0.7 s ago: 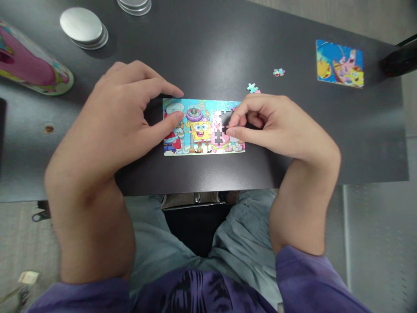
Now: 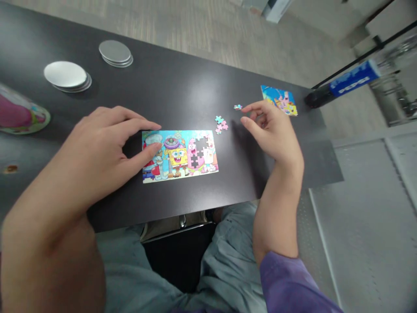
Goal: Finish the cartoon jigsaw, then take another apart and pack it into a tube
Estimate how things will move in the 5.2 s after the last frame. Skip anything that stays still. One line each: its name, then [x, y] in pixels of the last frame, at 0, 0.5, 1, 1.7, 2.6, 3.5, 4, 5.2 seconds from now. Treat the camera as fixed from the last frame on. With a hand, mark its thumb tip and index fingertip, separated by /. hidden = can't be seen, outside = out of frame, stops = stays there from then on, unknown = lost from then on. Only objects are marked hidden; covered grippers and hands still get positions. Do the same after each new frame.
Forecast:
pink jigsaw piece: [225, 125] [225, 125] [225, 125] [224, 123] [226, 127] [229, 131] [194, 155] hidden
right hand: [244, 122]/[240, 114] [218, 135]/[223, 131] [236, 123]/[232, 111] [221, 132]/[216, 123] [221, 135]/[223, 129] [225, 140]/[229, 131] [189, 164]/[198, 153] [201, 151]/[205, 148]

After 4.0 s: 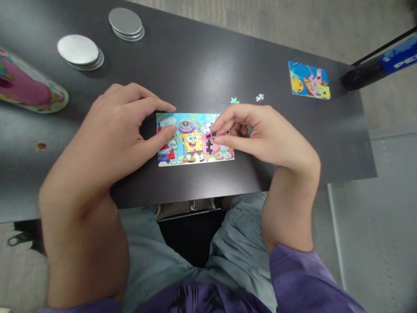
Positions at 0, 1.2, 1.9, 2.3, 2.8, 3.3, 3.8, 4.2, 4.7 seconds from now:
pale pink jigsaw piece: hidden hidden [235, 119] [240, 122] [230, 122] [220, 132] [215, 136] hidden hidden
right hand: [205, 149]/[214, 138] [216, 136]/[222, 133] [237, 126]/[237, 120] [235, 129]/[244, 121] [229, 129]/[223, 123] [217, 139]/[224, 132] [211, 143]/[217, 137] [209, 141]/[217, 132] [233, 109]/[239, 102]

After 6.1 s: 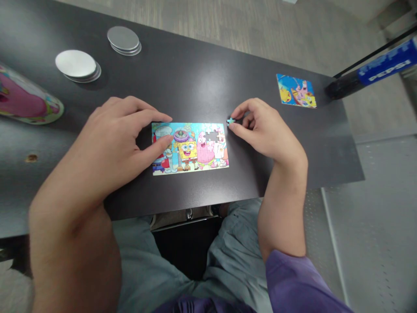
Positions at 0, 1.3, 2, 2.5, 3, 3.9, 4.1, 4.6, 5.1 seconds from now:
turquoise jigsaw piece: [231, 121] [213, 132] [208, 133] hidden hidden hidden hidden hidden hidden
blue and purple jigsaw piece: [250, 107] [250, 107] [250, 107] [251, 107] [248, 115] [217, 132] [216, 130] [218, 132] hidden
left hand: [165, 133]/[169, 121] [166, 132]/[170, 120] [168, 136]/[171, 121] [169, 137]/[169, 123] [167, 135]/[169, 123] [170, 135]/[171, 123] [169, 135]/[171, 122] [169, 135]/[170, 122] [160, 123]/[161, 113]
right hand: [223, 132]/[234, 122] [207, 138]/[217, 133] [210, 134]/[210, 133] [248, 119]/[248, 107] [248, 121]/[248, 114] [216, 134]/[219, 134] [217, 134]/[217, 131] [211, 137]/[220, 136] [231, 112]/[228, 121]

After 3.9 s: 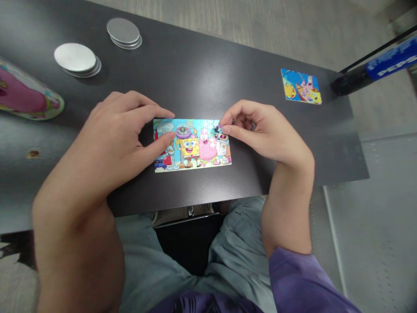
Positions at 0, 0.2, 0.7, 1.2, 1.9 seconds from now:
SpongeBob jigsaw puzzle with light turquoise background: [192, 144] [192, 144] [192, 144] [192, 144] [263, 140]
left hand: [172, 131]/[173, 119] [171, 131]/[173, 118] [171, 131]/[172, 118] [162, 119]/[163, 109] [157, 107]/[146, 99]
right hand: [219, 130]/[222, 130] [220, 130]/[220, 128] [214, 134]/[222, 133] [235, 108]/[231, 117] [272, 160]/[263, 145]

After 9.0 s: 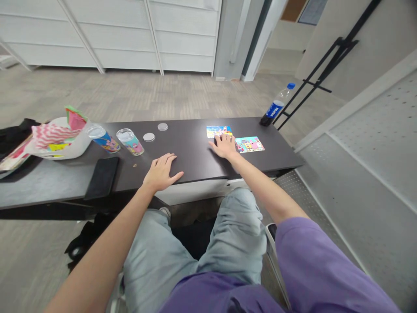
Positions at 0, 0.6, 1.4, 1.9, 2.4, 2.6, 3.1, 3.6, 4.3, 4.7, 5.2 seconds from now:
deep blue and yellow cartoon jigsaw puzzle: [220, 132] [190, 153] [192, 156] [192, 154] [194, 152] [195, 153] [194, 154] [193, 155] [191, 157] [189, 158] [187, 158]
left hand: [182, 173]/[181, 161] [182, 169]/[179, 159] [186, 156]/[181, 150] [189, 158]/[185, 155] [194, 149]/[190, 145] [194, 151]/[189, 144] [196, 153]/[189, 145] [200, 152]/[195, 146] unknown
right hand: [209, 141]/[214, 136] [197, 162]/[196, 153] [196, 162]/[197, 147] stops

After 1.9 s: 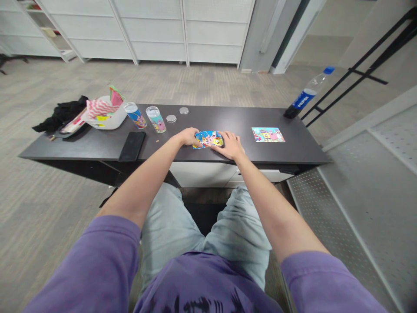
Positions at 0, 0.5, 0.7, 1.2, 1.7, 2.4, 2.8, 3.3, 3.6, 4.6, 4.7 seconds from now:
left hand: [205, 141]/[201, 138] [211, 133]/[207, 130] [210, 135]/[206, 128] [212, 137]/[206, 130] [216, 137]/[212, 131] unknown

